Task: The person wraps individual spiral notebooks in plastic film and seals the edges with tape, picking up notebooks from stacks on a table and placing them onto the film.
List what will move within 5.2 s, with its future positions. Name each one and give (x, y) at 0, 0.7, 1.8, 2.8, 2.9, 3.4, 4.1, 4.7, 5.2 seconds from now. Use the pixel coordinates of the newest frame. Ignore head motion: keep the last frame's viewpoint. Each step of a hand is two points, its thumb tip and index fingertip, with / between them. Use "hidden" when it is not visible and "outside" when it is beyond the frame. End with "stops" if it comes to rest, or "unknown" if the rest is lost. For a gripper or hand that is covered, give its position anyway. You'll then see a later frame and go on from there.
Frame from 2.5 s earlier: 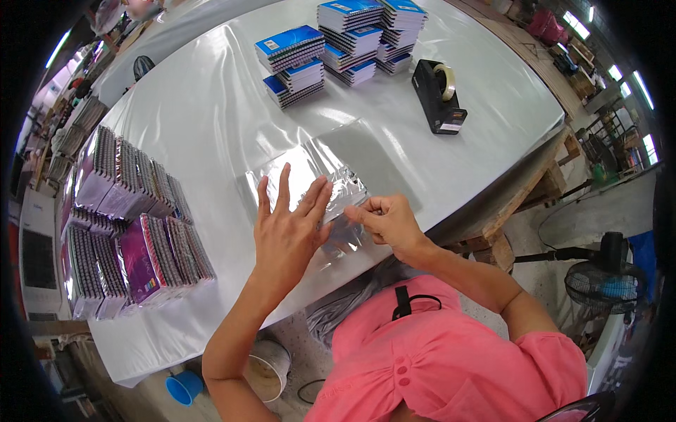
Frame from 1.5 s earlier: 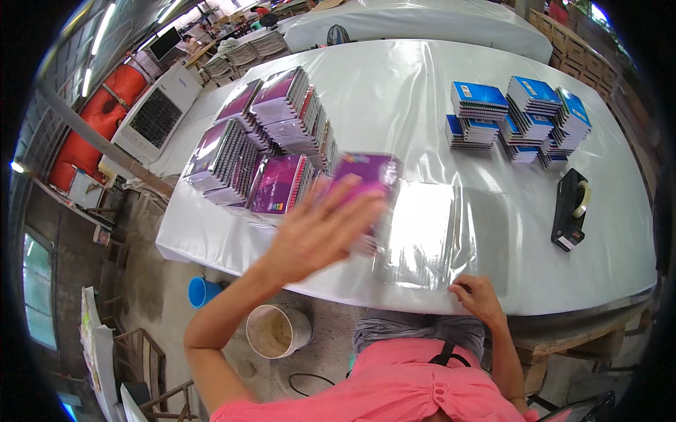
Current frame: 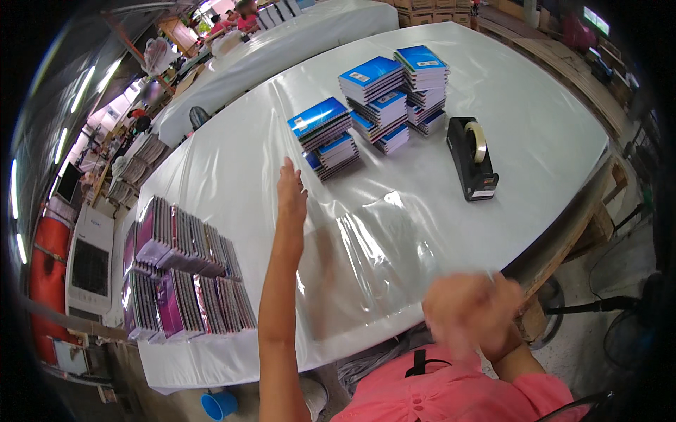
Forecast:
wrapped purple notebook bundle: (174, 303) (174, 303) (174, 303) (185, 293) (182, 293) (189, 264) (200, 237) (184, 247) (184, 247)
stack of wrapped purple notebook bundles: (219, 306) (219, 306) (219, 306) (233, 296) (230, 296) (238, 277) (246, 253) (227, 265) (227, 265)
bundle of blue spiral notebooks: (319, 122) (328, 136) (374, 281) (377, 278) (375, 282) (377, 280) (381, 279) (364, 281) (366, 283)
left hand: (289, 160)/(282, 166) (304, 157)/(310, 166) (272, 333)/(243, 331) (216, 321)/(199, 329) (209, 323)/(195, 328) (207, 303)/(196, 302) (204, 285)/(196, 288) (375, 311)/(315, 254) (384, 301)/(331, 255)
right hand: (426, 351)/(417, 348) (334, 124)/(340, 150) (382, 290)/(384, 249) (385, 291)/(391, 248) (383, 292)/(388, 250) (386, 292)/(389, 250) (386, 293)/(391, 250) (378, 293)/(373, 248) (377, 296)/(374, 249)

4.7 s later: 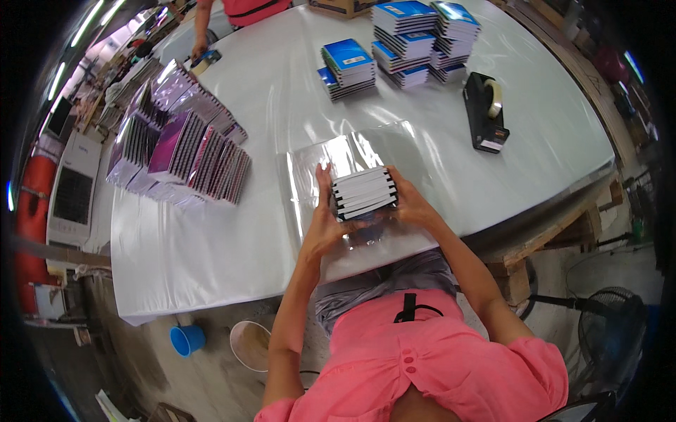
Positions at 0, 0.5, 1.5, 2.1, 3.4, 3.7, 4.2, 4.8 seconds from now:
bundle of blue spiral notebooks: (364, 198) (366, 201) (354, 179) (353, 181) (353, 188) stops
left hand: (371, 232)/(317, 165) (381, 225)/(334, 167) (341, 173)/(325, 162) (337, 179)/(325, 167) (295, 233)/(261, 204) (289, 232)/(260, 206) (330, 222)/(312, 204) (342, 231)/(324, 205)
right hand: (373, 218)/(376, 170) (372, 221)/(378, 171) (366, 177)/(376, 180) (372, 186)/(376, 187) (426, 193)/(433, 183) (430, 189)/(433, 184) (425, 186)/(432, 178) (390, 202)/(390, 175)

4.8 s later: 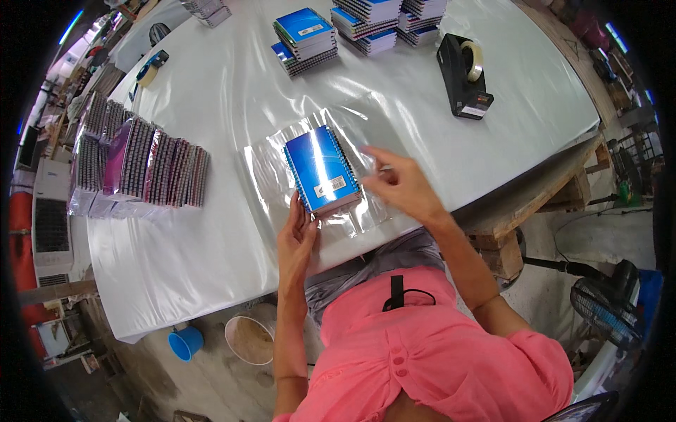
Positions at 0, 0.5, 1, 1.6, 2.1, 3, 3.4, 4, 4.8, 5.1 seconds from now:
clear plastic film sheet: (325, 179) (322, 182) (325, 180) (312, 178) (312, 177) (310, 172) (318, 172) (326, 174) stops
left hand: (315, 220)/(293, 193) (322, 168)/(282, 150) (317, 173)/(283, 153) (290, 219)/(274, 202) (299, 245)/(251, 227) (259, 119)/(267, 92) (289, 177)/(338, 145) (303, 159)/(329, 145) (314, 162)/(334, 141) (316, 162)/(337, 145)
right hand: (365, 183)/(361, 153) (344, 218)/(335, 196) (350, 190)/(334, 189) (349, 189)/(331, 188) (327, 198)/(327, 188) (317, 199)/(322, 191) (318, 193)/(322, 190) (348, 174)/(334, 171) (361, 175)/(335, 177) (357, 179)/(336, 180)

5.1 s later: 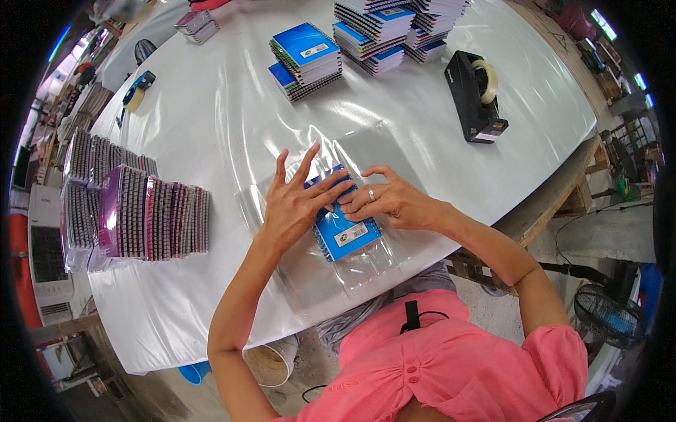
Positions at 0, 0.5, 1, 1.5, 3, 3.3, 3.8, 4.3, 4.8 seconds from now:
bundle of blue spiral notebooks: (342, 214) (336, 210) (332, 206) (330, 209) (338, 213) (339, 222) (342, 226) stops
left hand: (328, 201)/(350, 183) (317, 198)/(345, 125) (316, 193)/(344, 119) (318, 195)/(332, 116) (305, 212)/(286, 193) (342, 262)/(284, 198) (332, 256)/(304, 227) (327, 255)/(321, 225) (319, 254)/(299, 232)
right hand: (372, 218)/(352, 221) (400, 191)/(384, 189) (483, 101)/(482, 108) (495, 136)/(501, 137) (341, 212)/(339, 174) (358, 246)/(362, 171) (366, 244)/(362, 211) (362, 257)/(359, 217) (356, 242)/(357, 216)

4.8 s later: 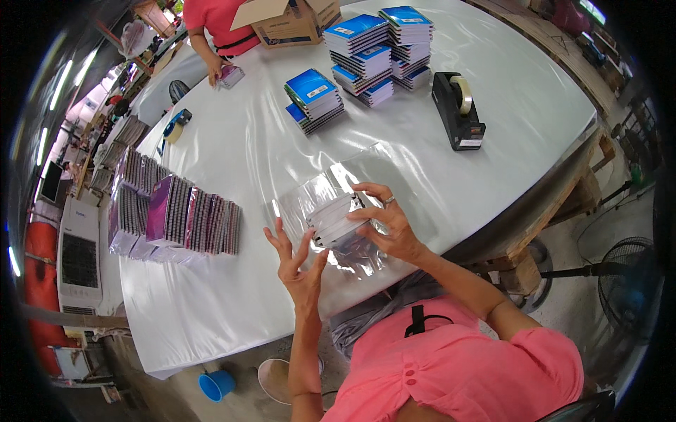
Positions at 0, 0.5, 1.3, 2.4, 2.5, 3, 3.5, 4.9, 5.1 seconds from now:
bundle of blue spiral notebooks: (340, 226) (340, 225) (343, 225) (346, 226) (347, 227) (351, 235) (349, 230) (349, 231) (350, 224)
clear plastic film sheet: (340, 226) (340, 225) (343, 225) (347, 226) (348, 227) (351, 235) (348, 230) (350, 230) (350, 224)
left hand: (325, 249)/(308, 228) (337, 250)/(327, 220) (333, 237)/(327, 217) (331, 229)/(335, 202) (335, 242)/(335, 206) (332, 248)/(342, 209) (330, 247)/(341, 211) (356, 225)/(344, 189) (345, 208)/(344, 190)
right hand: (355, 238)/(352, 214) (352, 247)/(355, 216) (351, 222)/(352, 214) (350, 217)/(341, 206) (348, 219)/(338, 209) (371, 230)/(351, 231) (469, 116)/(472, 123) (354, 237)/(359, 243) (366, 244)/(372, 242)

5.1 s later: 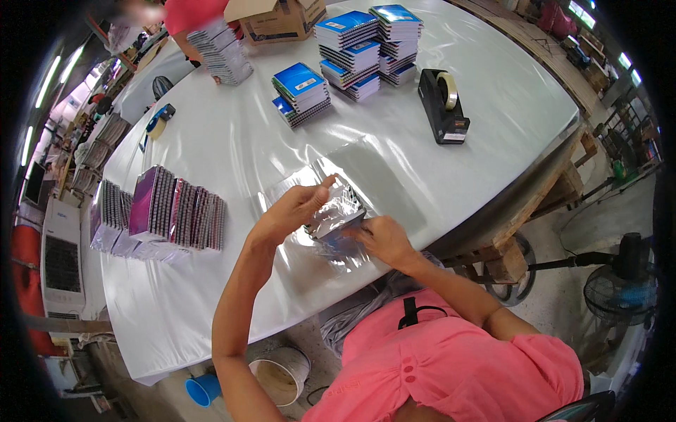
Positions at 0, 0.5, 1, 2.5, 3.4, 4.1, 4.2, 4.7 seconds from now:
clear plastic film sheet: (336, 216) (332, 199) (329, 206) (329, 213) stops
left hand: (333, 198)/(331, 181) (232, 212)/(224, 202) (324, 248)/(265, 198) (254, 204)/(230, 169) (312, 244)/(279, 207) (320, 240)/(301, 211) (320, 239)/(301, 211) (320, 233)/(310, 208)
right hand: (353, 236)/(359, 234) (333, 240)/(309, 225) (340, 231)/(338, 183) (360, 185)/(357, 173) (356, 221)/(341, 169) (357, 218)/(345, 186) (357, 217)/(346, 187) (349, 222)/(338, 205)

